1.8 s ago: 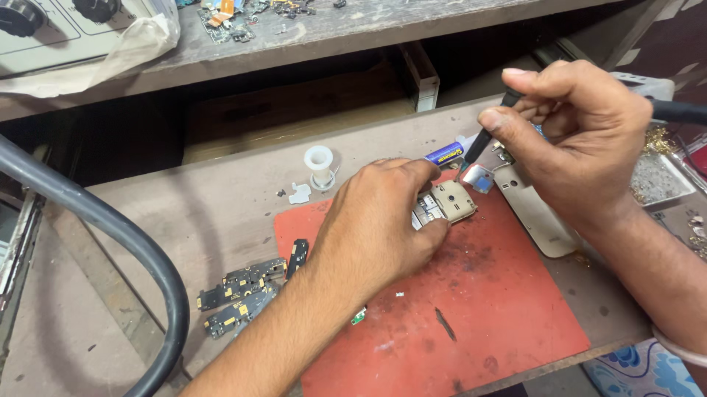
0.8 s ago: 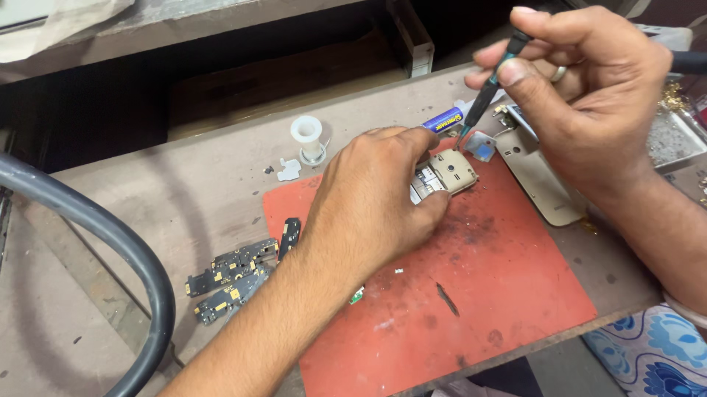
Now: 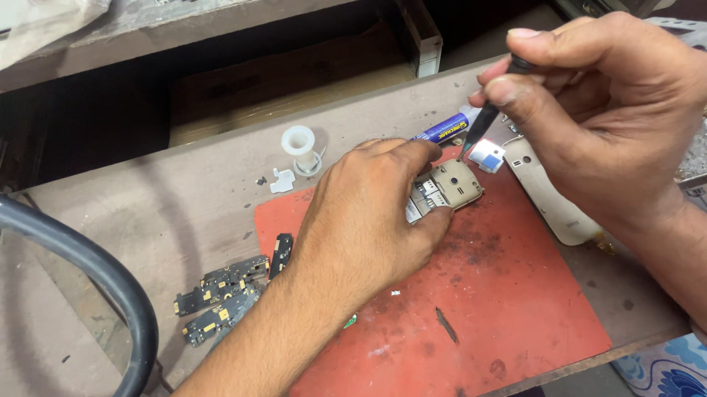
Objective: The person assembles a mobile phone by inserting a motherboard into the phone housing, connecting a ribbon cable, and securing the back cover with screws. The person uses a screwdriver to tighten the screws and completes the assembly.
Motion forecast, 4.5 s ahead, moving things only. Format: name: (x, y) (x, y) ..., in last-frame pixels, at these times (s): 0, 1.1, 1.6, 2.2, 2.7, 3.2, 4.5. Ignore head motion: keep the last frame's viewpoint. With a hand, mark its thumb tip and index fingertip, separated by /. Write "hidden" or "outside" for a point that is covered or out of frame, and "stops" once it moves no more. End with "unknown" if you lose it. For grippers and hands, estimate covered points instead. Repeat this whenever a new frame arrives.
black and teal screwdriver: (489, 110) (522, 59) (598, 112) (585, 188) (568, 205) (509, 132) (463, 139)
right hand: (502, 82)/(522, 54) (525, 74)/(555, 45) (544, 143)/(546, 135) (560, 221)/(552, 208) (567, 228)/(549, 216) (495, 160)/(489, 147) (451, 174)/(450, 159)

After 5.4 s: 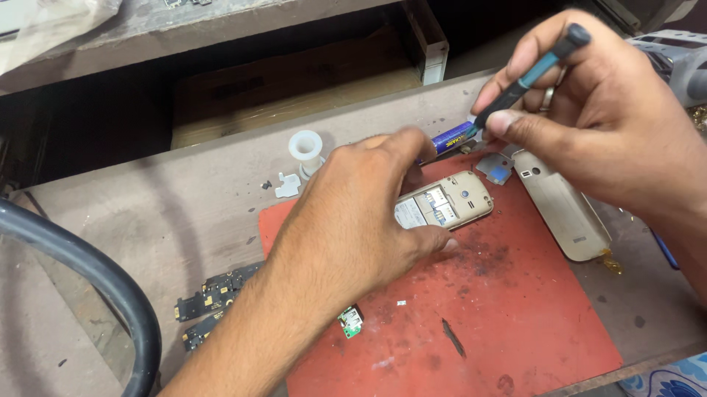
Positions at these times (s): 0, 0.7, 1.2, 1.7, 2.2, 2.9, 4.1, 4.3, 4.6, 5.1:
black and teal screwdriver: (521, 85) (488, 109) (487, 120) (478, 126) (488, 121) (491, 119) (494, 122) (490, 119) (489, 125) (506, 106)
left hand: (448, 248)/(415, 180) (421, 245)/(407, 199) (423, 246)/(405, 202) (424, 245)/(406, 205) (424, 246)/(406, 206) (429, 247)/(408, 206) (426, 247)/(405, 202) (423, 249)/(402, 206) stops
right hand: (503, 117)/(513, 68) (487, 143)/(506, 39) (486, 158)/(507, 57) (492, 123)/(491, 71) (489, 115)/(498, 57) (487, 117)/(497, 61) (499, 105)/(511, 68) (485, 115)/(501, 64) (494, 104)/(504, 71) (522, 71)/(533, 39)

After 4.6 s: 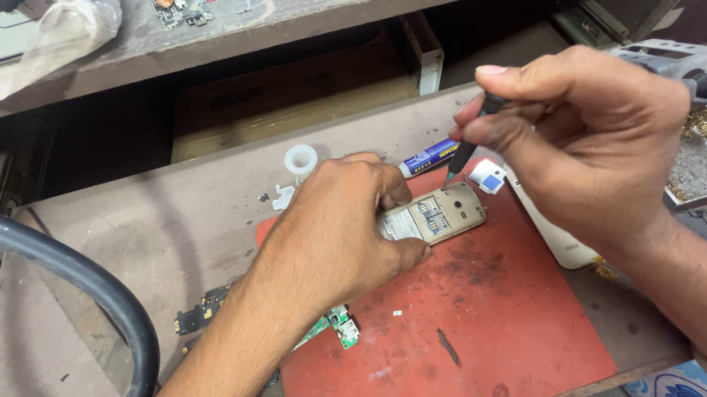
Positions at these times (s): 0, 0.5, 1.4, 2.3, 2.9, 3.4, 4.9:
black and teal screwdriver: (470, 141) (486, 122) (484, 148) stops
beige mobile phone: (431, 216) (428, 217) (429, 214) (431, 211) (410, 144) (418, 161) (407, 162)
black and silver phone battery: hidden (540, 148) (540, 148) (566, 87) (528, 124) (510, 132) (412, 176)
left hand: (418, 256)/(397, 213) (416, 255)/(394, 216) (416, 252)/(401, 206) (435, 235)/(399, 200) (431, 156)/(412, 135) (403, 153)/(418, 142) (406, 141)/(414, 115)
right hand: (480, 115)/(489, 84) (507, 83)/(517, 52) (515, 118)/(517, 94) (574, 76)/(566, 95) (542, 121)/(518, 108) (528, 144)/(536, 56) (544, 153)/(559, 144)

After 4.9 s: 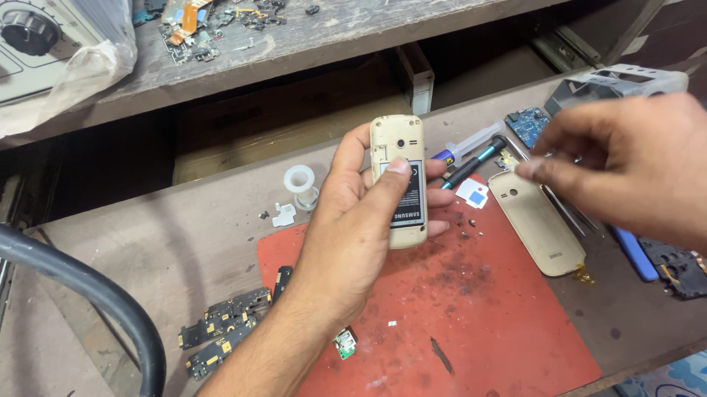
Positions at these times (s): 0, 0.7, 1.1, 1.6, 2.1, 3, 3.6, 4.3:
beige mobile phone: (399, 181) (399, 175) (438, 185) (431, 175) (429, 168) (434, 158) (448, 165) (470, 173)
black and silver phone battery: (404, 194) (404, 188) (448, 200) hidden hidden hidden hidden hidden
gold phone back cover: (537, 223) (548, 214) (481, 141) (440, 171) (431, 164) (439, 160) (452, 166) (476, 169)
left hand: (398, 162)/(405, 137) (369, 150)/(384, 100) (440, 179)/(435, 109) (428, 176)/(406, 97) (394, 160)/(394, 125) (404, 162)/(405, 140) (419, 173)/(426, 151) (435, 180)/(461, 144)
right hand: (527, 169)/(541, 160) (536, 209)/(551, 182) (491, 151)/(496, 127) (437, 239)/(434, 137) (477, 177)/(455, 142) (538, 158)/(522, 150) (497, 177)/(485, 148) (521, 141)/(488, 151)

